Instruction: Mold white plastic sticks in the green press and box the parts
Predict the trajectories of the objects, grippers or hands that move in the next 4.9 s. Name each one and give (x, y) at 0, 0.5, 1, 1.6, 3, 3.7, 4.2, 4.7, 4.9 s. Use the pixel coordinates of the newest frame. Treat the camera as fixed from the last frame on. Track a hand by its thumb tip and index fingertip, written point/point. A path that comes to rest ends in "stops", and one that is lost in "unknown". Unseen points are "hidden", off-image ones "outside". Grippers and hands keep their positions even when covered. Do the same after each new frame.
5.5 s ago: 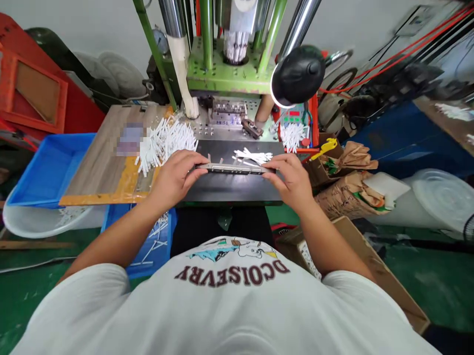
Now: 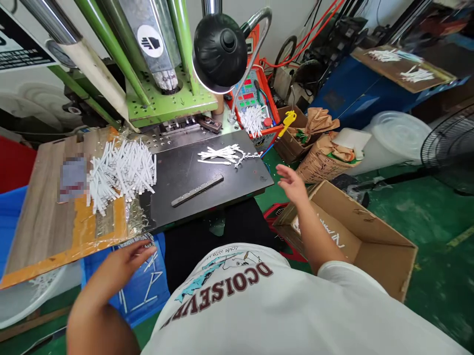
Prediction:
bundle of molded white sticks: (219, 155) (226, 152) (224, 163) (215, 169) (209, 169) stops
branched white plastic runner: (248, 156) (259, 141) (231, 135) stops
single white stick: hidden hidden hidden hidden (205, 174) (207, 167) (204, 170) (209, 168) (214, 165)
left hand: (158, 242)/(153, 239) (220, 160)/(224, 148) (214, 168)/(217, 160) (202, 177)/(204, 162) (191, 190)/(194, 189) (193, 192)/(195, 188) (198, 187)/(200, 184) (204, 190)/(201, 183) (173, 189)/(173, 177)
right hand: (274, 181)/(272, 165) (261, 149)/(256, 144) (229, 150)/(225, 140) (225, 174)/(220, 158) (205, 184)/(206, 181) (203, 175)/(207, 174) (200, 179)/(202, 178) (205, 178)/(206, 176) (211, 177)/(210, 173)

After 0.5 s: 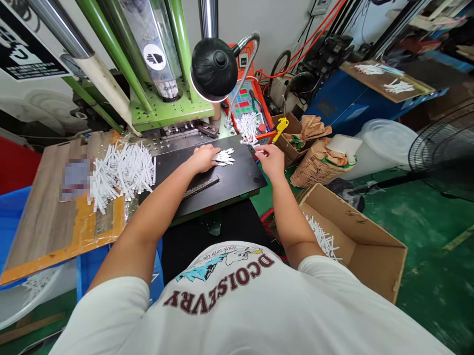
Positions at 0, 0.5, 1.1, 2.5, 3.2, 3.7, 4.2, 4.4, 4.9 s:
bundle of molded white sticks: (223, 157) (221, 167) (212, 172) (206, 172) stops
branched white plastic runner: (253, 146) (227, 141) stops
single white stick: hidden hidden hidden (202, 175) (203, 169) (201, 171) (205, 169) (210, 167) (205, 188)
left hand: (217, 164)/(221, 153) (212, 172)/(215, 164) (199, 180)/(201, 165) (189, 191)/(192, 191) (191, 193)/(193, 190) (196, 188)/(198, 186) (201, 191)/(198, 185) (172, 191)/(172, 179) (164, 188)/(162, 187)
right hand: (255, 153)/(251, 149) (226, 154)/(221, 145) (222, 177)/(217, 162) (203, 186)/(203, 183) (200, 177)/(204, 177) (197, 181)/(200, 180) (202, 179)/(203, 178) (208, 179)/(207, 176) (206, 190)/(204, 191)

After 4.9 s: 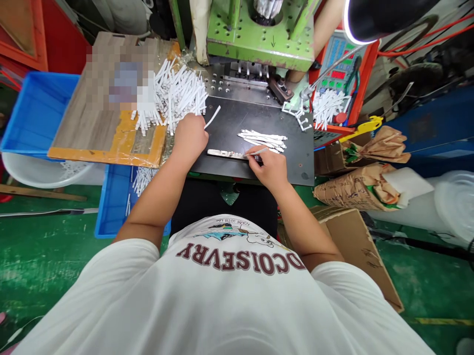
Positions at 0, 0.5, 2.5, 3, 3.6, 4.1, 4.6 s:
set of four white sticks: hidden (249, 64) (254, 49) (245, 35) (240, 65) (258, 132) hidden
single white stick: (212, 117) (190, 135) hidden hidden hidden hidden hidden
left hand: (204, 133)/(204, 132) (195, 150)/(189, 147) unknown
right hand: (249, 156)/(245, 157) (206, 118)/(207, 114) (252, 22)/(262, 31) unknown

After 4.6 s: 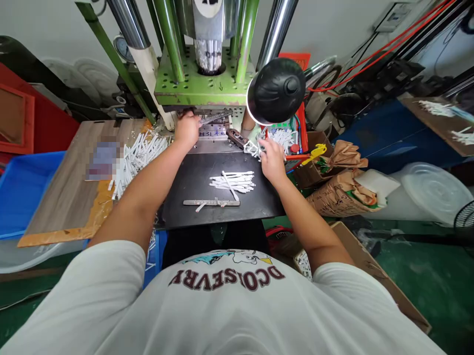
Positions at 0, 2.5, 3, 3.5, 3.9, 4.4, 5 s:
slotted metal bar: (213, 118) (209, 162) stops
branched white plastic runner: (256, 149) (250, 164) stops
set of four white sticks: (213, 204) (214, 128) stops
left hand: (198, 126)/(203, 123) (204, 117)/(196, 114) (207, 117)/(203, 113) (199, 120)/(197, 113) (169, 248)/(165, 243) (176, 223)/(170, 215) (177, 223)/(168, 215)

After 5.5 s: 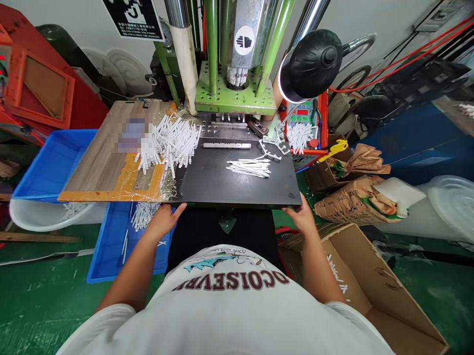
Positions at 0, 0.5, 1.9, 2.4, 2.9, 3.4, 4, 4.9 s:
slotted metal bar: (227, 145) (233, 147) (220, 186) (226, 185) (228, 185) (227, 185) stops
single white stick: hidden hidden hidden (242, 176) (236, 186) (243, 183) (227, 182) hidden
single white stick: hidden hidden hidden hidden hidden hidden (186, 166) (212, 171)
single white stick: hidden hidden hidden hidden hidden hidden (232, 166) (245, 178)
left hand: (185, 207)/(178, 203) (223, 148)/(227, 146) (171, 178)/(173, 167) (216, 182)/(218, 184) (215, 184)/(222, 187) (217, 184)/(221, 187) (182, 173)/(192, 165) (205, 183)/(203, 180)
right hand: (284, 206)/(291, 192) (271, 152)/(272, 150) (199, 163)/(197, 159) (233, 182)/(230, 182) (233, 186)/(229, 188) (236, 184)/(232, 185) (233, 170)/(224, 169) (240, 183)/(238, 181)

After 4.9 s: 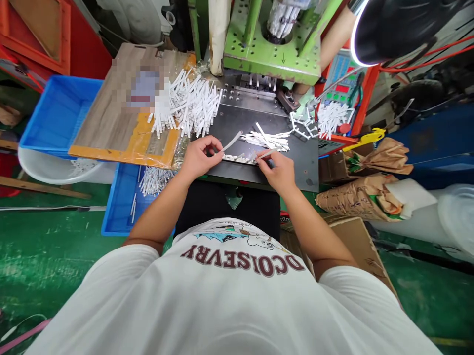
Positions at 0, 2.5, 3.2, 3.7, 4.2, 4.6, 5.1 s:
set of four white sticks: hidden (290, 48) (259, 67) (258, 48) (250, 53) (235, 70) (236, 60)
left hand: (222, 154)/(220, 151) (241, 113)/(246, 109) unknown
right hand: (259, 160)/(256, 158) (363, 163)/(369, 159) (283, 26)/(277, 41) (266, 51)/(269, 55) (265, 38)/(268, 50) (271, 52)/(276, 52) (270, 49)/(275, 49)

